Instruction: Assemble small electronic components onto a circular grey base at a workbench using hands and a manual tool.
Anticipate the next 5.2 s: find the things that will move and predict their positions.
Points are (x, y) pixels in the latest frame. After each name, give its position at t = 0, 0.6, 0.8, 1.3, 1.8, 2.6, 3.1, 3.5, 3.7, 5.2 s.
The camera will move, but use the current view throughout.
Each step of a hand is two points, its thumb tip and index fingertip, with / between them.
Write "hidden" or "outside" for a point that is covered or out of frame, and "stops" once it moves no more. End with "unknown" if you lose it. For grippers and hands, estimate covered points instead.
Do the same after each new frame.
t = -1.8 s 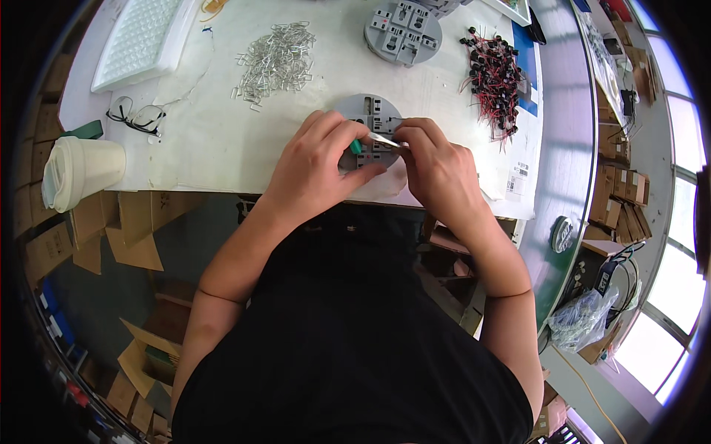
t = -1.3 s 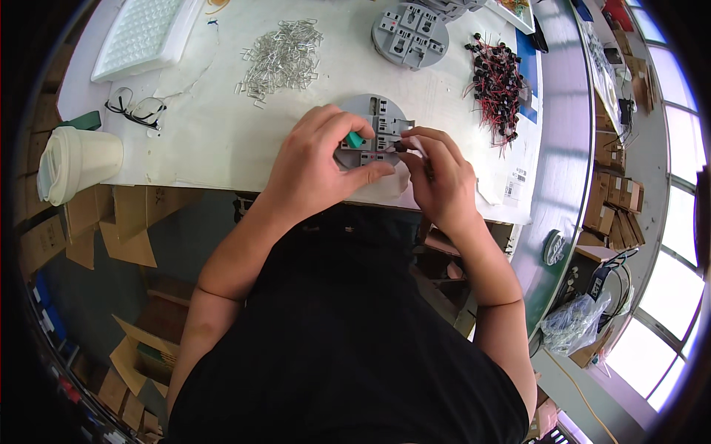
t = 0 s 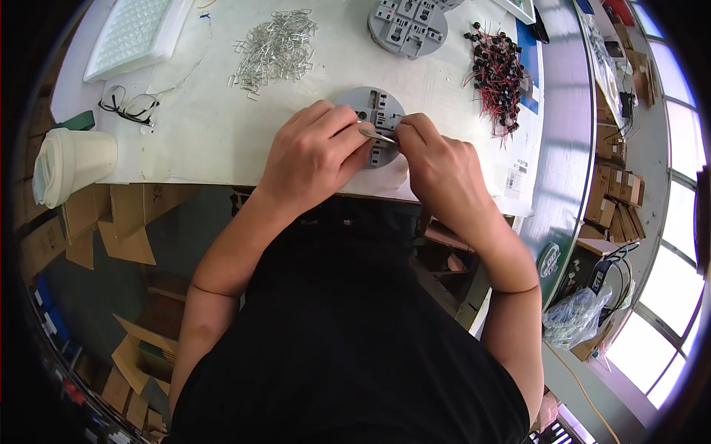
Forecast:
round grey plastic base: (370, 125) (371, 126) (371, 126) (371, 128) (370, 124) (387, 130) stops
metal tweezers: (383, 138) (386, 135) (389, 133) (399, 167) (394, 150) (318, 42) (419, 39) (468, 82) (432, 74) (426, 90)
small green-tipped tool: (361, 115) hidden hidden hidden (354, 138) (359, 157) (297, 84) (395, 104) (383, 106) (379, 106)
black buzzer with red wires: hidden hidden hidden (392, 143) (400, 143) (413, 143) (413, 143) (415, 141) (415, 142) (412, 146)
small metal wire clip: hidden hidden hidden hidden hidden (314, 60) (375, 80) (420, 99) (399, 99) (395, 107)
left hand: (365, 143)/(365, 135) (370, 148)/(370, 133) (375, 153)/(372, 132) (376, 166)/(375, 130) (364, 163)/(368, 130) (361, 169)/(366, 135) (312, 107)/(312, 74) (389, 165)/(405, 94) (389, 167)/(396, 95) (381, 171)/(393, 97)
right hand: (416, 150)/(404, 137) (409, 158)/(408, 151) (411, 158)/(407, 146) (409, 164)/(400, 137) (410, 155)/(397, 136) (325, 56)/(323, 51) (400, 68)/(403, 58) (428, 98)/(429, 95) (406, 101)/(412, 104) (403, 111)/(406, 113)

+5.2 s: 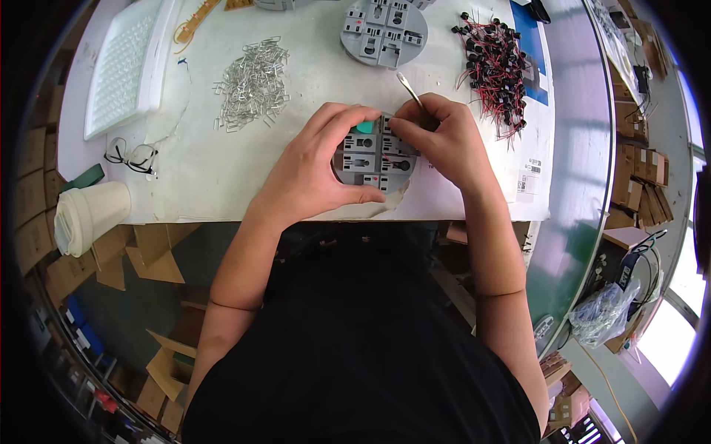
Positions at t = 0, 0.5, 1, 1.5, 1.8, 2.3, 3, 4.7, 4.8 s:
metal tweezers: (417, 99) (410, 102) (449, 98) (436, 107) (534, 121) (529, 133) (482, 166) hidden hidden
small green-tipped tool: (364, 127) (362, 127) (362, 126) (375, 130) (383, 133) (385, 135) (391, 128) hidden hidden
black buzzer with red wires: hidden hidden hidden hidden hidden hidden (425, 167) (439, 116) (439, 116)
black buzzer with red wires: hidden hidden hidden hidden (510, 125) (504, 142) (511, 145) stops
left hand: (377, 193)/(377, 115) (374, 190)/(376, 116) (364, 136)/(365, 111) (384, 136)/(395, 115) (377, 141)/(398, 114) (378, 143)/(399, 113) (408, 177)/(411, 157) (374, 207)/(355, 126) (376, 206)/(356, 126)
right hand: (394, 126)/(400, 125) (389, 127)/(399, 126) (423, 101)/(417, 114) (430, 112)/(429, 112) (521, 126)/(521, 118) (515, 144)/(517, 135) (426, 174)/(430, 156) (405, 175)/(424, 181) (402, 176)/(423, 183)

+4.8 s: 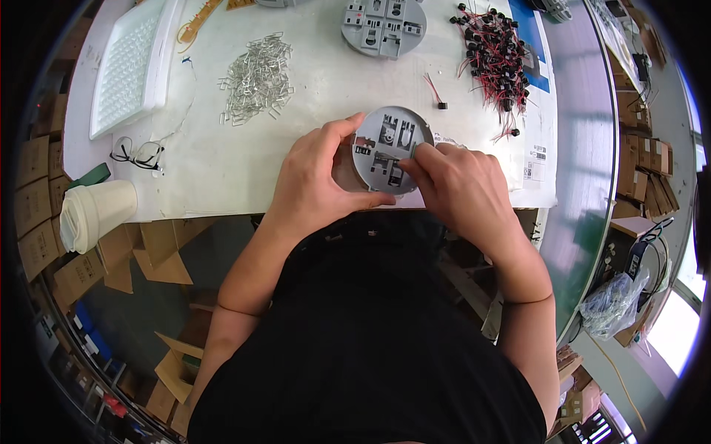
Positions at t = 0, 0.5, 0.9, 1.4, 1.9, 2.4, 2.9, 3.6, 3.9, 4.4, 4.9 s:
round grey plastic base: (392, 150) (392, 149) (392, 148) (392, 147) (391, 149) (388, 157) (597, 147) (595, 178) stops
round grey plastic base: hidden (546, 18) (546, 18) (546, 18) (546, 18) (546, 18) (546, 18) (621, 77) (598, 99) (389, 143) (381, 141)
metal tweezers: hidden hidden hidden (377, 154) (378, 155) (401, 156) (616, 151) (567, 150) (527, 152) (413, 163) (511, 104)
black buzzer with red wires: (442, 105) (442, 105) (442, 105) (442, 105) (442, 105) (442, 105) (442, 105) (442, 105) (442, 105) (442, 105) (461, 104)
left hand: (383, 196)/(361, 117) (388, 198)/(357, 128) (389, 198)/(357, 129) (392, 196)/(357, 129) (395, 200)/(357, 133) (342, 181)/(345, 134) (307, 142)/(320, 127) (304, 145)/(317, 134) (309, 148)/(324, 133) (345, 188)/(353, 129) (387, 172)/(385, 121)

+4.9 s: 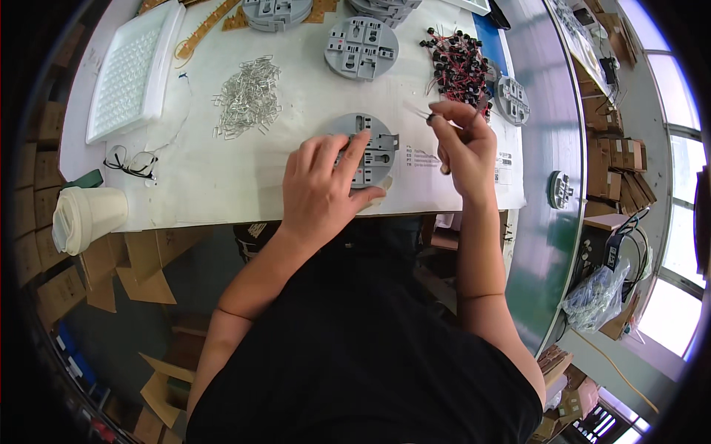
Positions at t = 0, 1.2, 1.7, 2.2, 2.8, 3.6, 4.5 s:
metal tweezers: (475, 114) (442, 170) (389, 156) (385, 179) (396, 167) (262, 130) (397, 78)
small green-tipped tool: hidden (339, 172) (347, 160) (353, 162) (351, 161) (257, 199) (298, 146)
black buzzer with red wires: (430, 118) (393, 173) hidden hidden hidden hidden (392, 156)
left hand: (365, 183)/(362, 135) (362, 178)/(350, 177) (360, 159)/(351, 159) (369, 171)/(357, 159) (368, 181)/(356, 159) (271, 205)/(267, 188) (302, 155)/(298, 130)
right hand: (429, 123)/(428, 111) (391, 180)/(394, 163) (392, 163)/(389, 154) (399, 171)/(389, 156) (406, 166)/(391, 151) (274, 115)/(267, 120) (380, 103)/(384, 93)

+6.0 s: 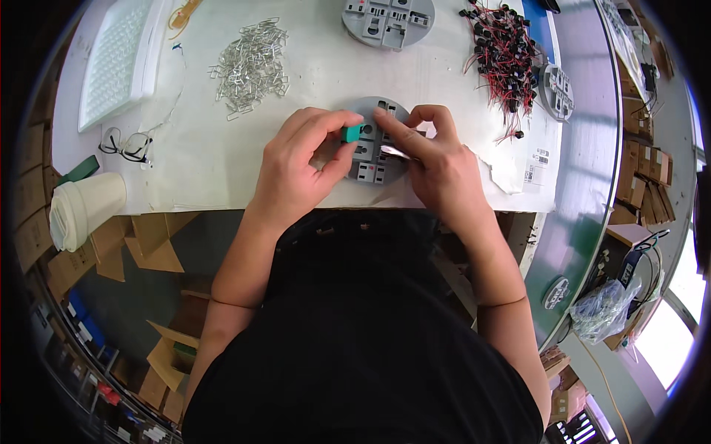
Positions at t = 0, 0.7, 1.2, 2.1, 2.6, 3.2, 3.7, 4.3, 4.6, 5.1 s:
round grey plastic base: (375, 140) (385, 141) (398, 147) (393, 134) (389, 133) (389, 135) (382, 137) (396, 148) (476, 172) (600, 162)
metal tweezers: (398, 153) (389, 159) (522, 125) (397, 145) (387, 142) (377, 140) (377, 138) (420, 134) (398, 226) (623, 172)
small green-tipped tool: (351, 133) (382, 111) hidden hidden hidden hidden hidden hidden hidden (318, 130)
left hand: (344, 141)/(353, 118) (373, 123)/(389, 99) (371, 169)/(419, 106) (388, 184)/(364, 88) (389, 182)/(367, 89) (390, 183)/(370, 89) (396, 183)/(367, 90) (367, 179)/(366, 102) (344, 140)/(354, 105) (315, 130)/(324, 111)
right hand: (405, 154)/(384, 116) (404, 153)/(403, 139) (510, 141)/(519, 129) (415, 156)/(435, 162) (400, 149)/(431, 164) (395, 149)/(424, 167) (394, 147)/(431, 167) (398, 169)/(414, 159) (418, 174)/(432, 155) (611, 161)/(611, 165)

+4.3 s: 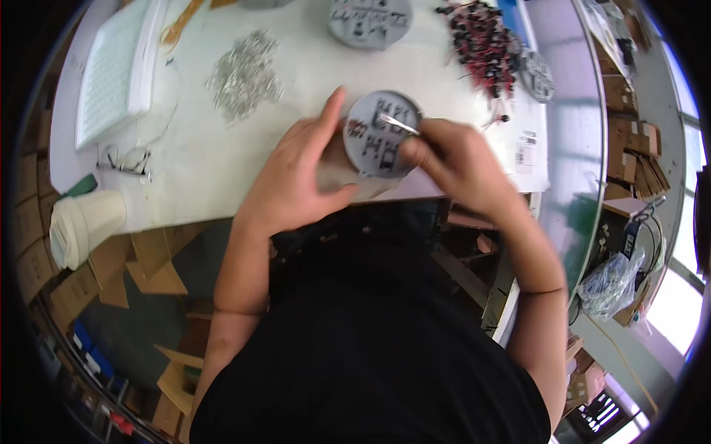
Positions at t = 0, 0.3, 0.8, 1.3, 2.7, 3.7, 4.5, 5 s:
round grey plastic base: (383, 134) (479, 136) (585, 135) (606, 163) stops
round grey plastic base: (537, 75) (537, 75) (537, 75) (479, 81) (375, 128) (372, 125) (369, 151) (366, 147)
metal tweezers: (404, 127) (395, 215) (608, 141) hidden (479, 133) (385, 150) (230, 122) hidden
small green-tipped tool: hidden hidden (307, 136) (302, 123) (345, 131) (355, 96) hidden hidden
black buzzer with red wires: (504, 118) (504, 118) (504, 118) hidden (430, 129) hidden hidden hidden
left hand: (360, 177)/(350, 102) (333, 143)/(339, 108) (304, 136)/(310, 118) (336, 164)/(324, 121) (371, 143)/(363, 140) (371, 154)/(369, 116) (388, 183)/(366, 122) (389, 177)/(365, 113)
right hand: (388, 162)/(402, 152) (408, 164)/(418, 142) (595, 132)/(596, 137) (509, 121)/(510, 113) (420, 137)/(427, 121) (402, 152)/(399, 134) (258, 119)/(254, 112) (253, 93)/(248, 85)

